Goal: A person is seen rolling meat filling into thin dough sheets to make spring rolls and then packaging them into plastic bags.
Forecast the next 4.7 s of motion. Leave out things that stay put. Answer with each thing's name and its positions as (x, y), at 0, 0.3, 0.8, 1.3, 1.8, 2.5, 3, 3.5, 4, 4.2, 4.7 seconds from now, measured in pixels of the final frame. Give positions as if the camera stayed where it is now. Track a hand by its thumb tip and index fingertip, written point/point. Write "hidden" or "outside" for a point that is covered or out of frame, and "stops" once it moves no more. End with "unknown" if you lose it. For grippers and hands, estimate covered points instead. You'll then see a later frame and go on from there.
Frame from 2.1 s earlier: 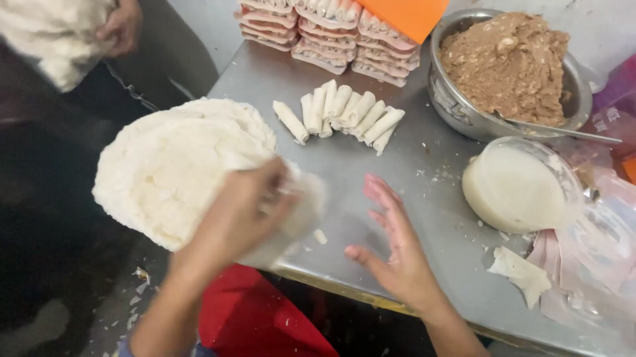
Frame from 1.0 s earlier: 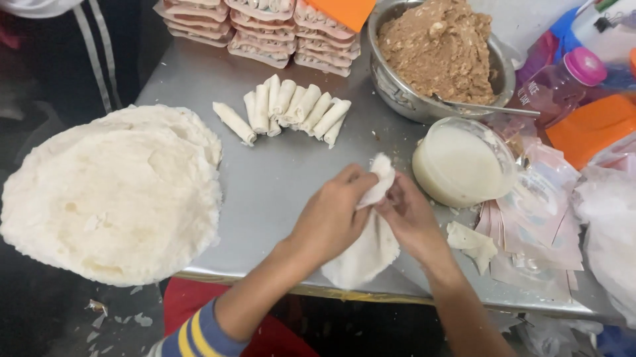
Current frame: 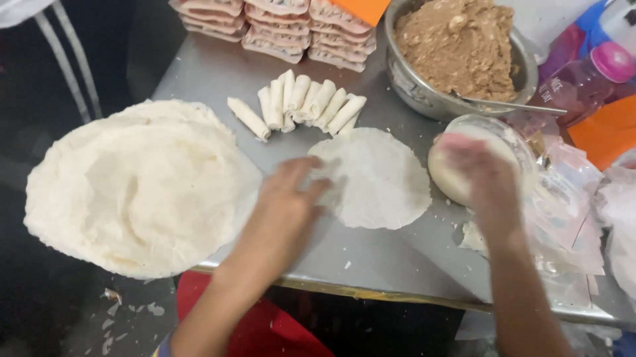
round dough wrapper (spring roll): (370, 178) (352, 206) (347, 228) (347, 228) (347, 228) (347, 228) (347, 228) (347, 228) (347, 201) (346, 216) (345, 212)
metal fork: (509, 105) (509, 105) (509, 105) (493, 101) (540, 98) (447, 187) (385, 247) (507, 123) (506, 104) stops
left hand: (326, 208)/(332, 185) (372, 257)/(373, 220) (361, 288)/(375, 270) (365, 287)/(376, 271) (364, 288)/(377, 270) (363, 270)/(360, 224) (349, 275)/(345, 253) (308, 287)/(345, 272) (343, 230)/(343, 215) (330, 258)/(332, 248) (311, 241)/(317, 235)
right hand: (466, 152)/(448, 144) (511, 137)/(469, 156) (349, 212)/(337, 173) (479, 98)/(491, 93) (558, 91)/(561, 91) (483, 181)/(469, 186) (403, 242)/(406, 250) (513, 120)/(504, 126) (352, 234)/(348, 222) (360, 259)/(358, 245) (374, 245)/(369, 241)

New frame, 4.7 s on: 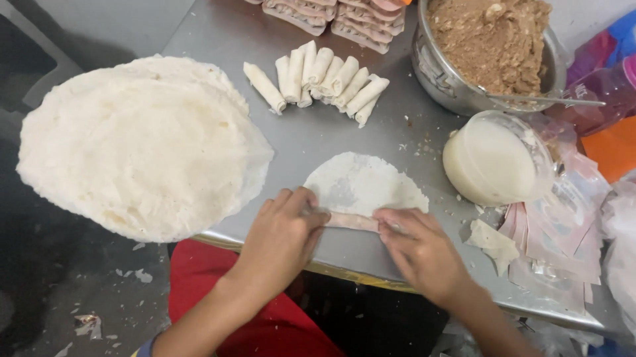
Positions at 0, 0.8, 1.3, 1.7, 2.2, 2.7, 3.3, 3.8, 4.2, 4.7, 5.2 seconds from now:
round dough wrapper (spring roll): (360, 200) (358, 198) (356, 188) (353, 184) (353, 164) (373, 149) (334, 70) stops
round dough wrapper (spring roll): (204, 159) (204, 159) (204, 159) (204, 159) (204, 159) (204, 159) (204, 159) (279, 197) (368, 204) (348, 222) (348, 222)
left hand: (318, 227)/(325, 221) (348, 227)/(357, 218) (342, 207)/(349, 203) (345, 196)/(344, 190) (327, 162)/(334, 156) (366, 150)/(361, 140) (281, 102)/(282, 77) (283, 203)/(308, 186) (308, 173)/(346, 131) (358, 303)/(381, 242) (355, 285)/(383, 258)
right hand: (383, 238)/(377, 233) (356, 237)/(360, 225) (365, 196)/(364, 195) (363, 186)/(365, 186) (365, 157)/(366, 156) (376, 140)/(373, 140) (390, 150)/(376, 147) (331, 248)/(342, 157) (447, 163)/(448, 148) (363, 210)/(338, 185) (386, 156)/(376, 151)

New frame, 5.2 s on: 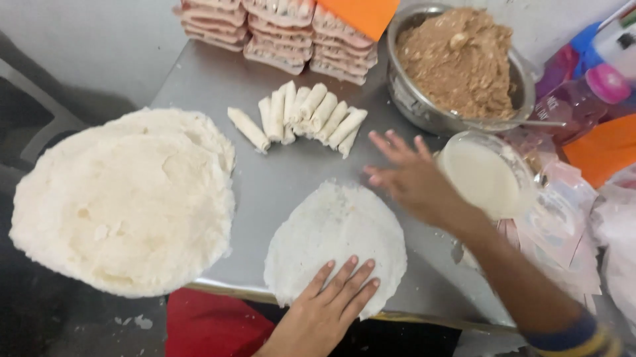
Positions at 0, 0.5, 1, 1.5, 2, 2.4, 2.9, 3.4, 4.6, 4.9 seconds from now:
round dough wrapper (spring roll): (336, 248) (336, 248) (336, 248) (336, 248) (336, 248) (336, 248) (336, 248) (336, 248) (341, 235) (339, 232)
metal fork: (513, 122) (513, 27) (490, 52) (486, 114) (388, 261) (398, 263) (387, 269) (456, 145) (513, 124) (513, 124)
left hand: (352, 311)/(377, 281) (366, 316)/(382, 279) (367, 306)/(381, 277) (359, 314)/(380, 278) (343, 288)/(352, 271) (336, 289)/(328, 277) (343, 297)/(332, 263) (339, 306)/(334, 275) (313, 272)/(319, 263) (302, 282)/(315, 256)
right hand: (371, 178)/(363, 173) (524, 25)/(535, 29) (499, 52)/(491, 56) (487, 111)/(486, 112) (394, 255)/(390, 260) (410, 256)/(415, 260) (390, 267)/(385, 271) (494, 159)/(486, 176) (376, 274)/(368, 261) (390, 272)/(376, 256)

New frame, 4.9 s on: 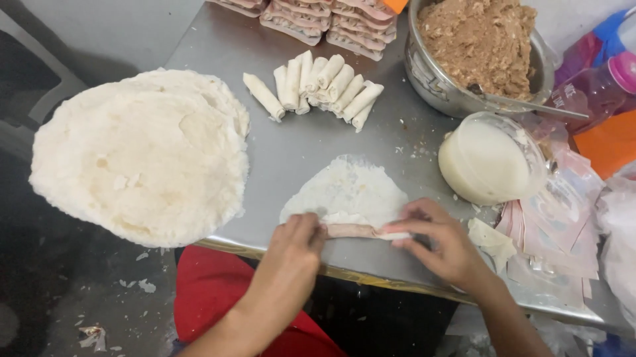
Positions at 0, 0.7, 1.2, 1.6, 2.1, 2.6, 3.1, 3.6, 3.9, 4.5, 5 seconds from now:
round dough wrapper (spring roll): (348, 203) (341, 195) (345, 199) (350, 193) (348, 187) (345, 174) (344, 160) (363, 144) (290, 80) (275, 78) (275, 78)
thin bunch of dough wrappers: hidden hidden hidden hidden hidden hidden (148, 167) (148, 167) (148, 167) (170, 168) (217, 210)
left hand: (309, 250)/(323, 226) (316, 257)/(350, 223) (345, 247)/(357, 221) (339, 208)/(345, 201) (331, 187)/(332, 191) (328, 167)/(329, 167) (325, 151)/(329, 150) (359, 152)/(357, 135) (308, 63)/(306, 50) (107, 149)/(103, 138) (160, 138)/(161, 145)
right hand: (396, 244)/(382, 228) (358, 242)/(353, 190) (354, 236)/(348, 228) (354, 207)/(353, 208) (353, 182)/(352, 186) (354, 160)/(351, 166) (355, 147)/(355, 151) (370, 140)/(363, 138) (397, 138)/(388, 120) (364, 161)/(350, 149) (347, 231)/(329, 230)

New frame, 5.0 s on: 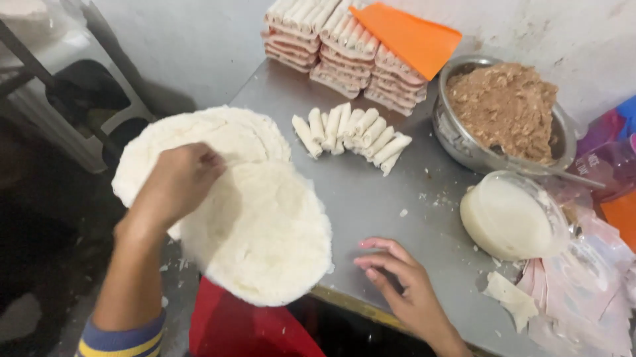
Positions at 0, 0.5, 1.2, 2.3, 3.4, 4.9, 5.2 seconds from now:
thin bunch of dough wrappers: (256, 233) (403, 317) (400, 287) (356, 248) (368, 234) (205, 192) (205, 192)
torn dough wrapper: hidden hidden hidden (391, 250) (418, 259) (383, 248) (383, 248)
small torn dough scrap: hidden hidden hidden hidden hidden (315, 240) (325, 255)
left hand: (220, 166)/(219, 171) (363, 315)/(369, 208) (372, 260)/(383, 249) (378, 247)/(388, 232) (395, 233)/(397, 227) (308, 222)/(340, 237) (362, 268)/(388, 262)
right hand: (369, 268)/(352, 266) (451, 288)/(454, 285) (374, 265)/(378, 258) (395, 237)/(381, 247) (429, 269)/(472, 178) (421, 300)/(412, 304) (530, 199)/(499, 199)

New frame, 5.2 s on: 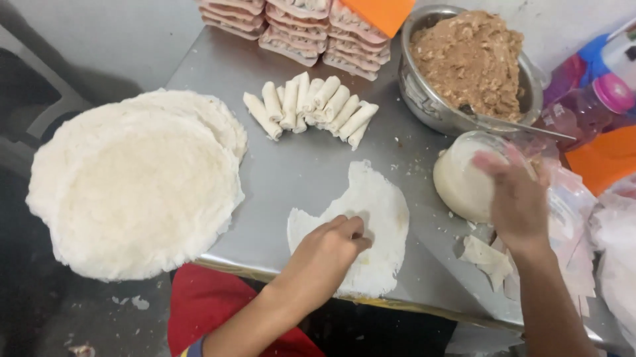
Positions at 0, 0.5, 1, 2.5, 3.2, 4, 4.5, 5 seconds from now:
metal fork: (517, 125) (517, 125) (499, 118) (402, 252) (393, 228) (515, 129) stops
torn dough wrapper: (358, 228) (358, 228) (358, 228) (358, 228) (358, 228) (362, 201) (365, 214) (354, 212)
small torn dough scrap: (298, 247) (320, 272) (341, 296) hidden hidden hidden hidden hidden
left hand: (339, 252)/(365, 242) (334, 262)/(355, 263) (333, 275)/(357, 264) (346, 274)/(337, 251) (354, 269)/(351, 234) (349, 235)/(354, 219) (325, 241)/(330, 239) (316, 259)/(308, 213)
right hand: (503, 159)/(472, 162) (366, 201)/(344, 180) (503, 108)/(501, 118) (415, 251)/(410, 259) (391, 229)/(391, 223) (365, 236)/(359, 218) (385, 244)/(382, 236) (380, 251)/(359, 244)

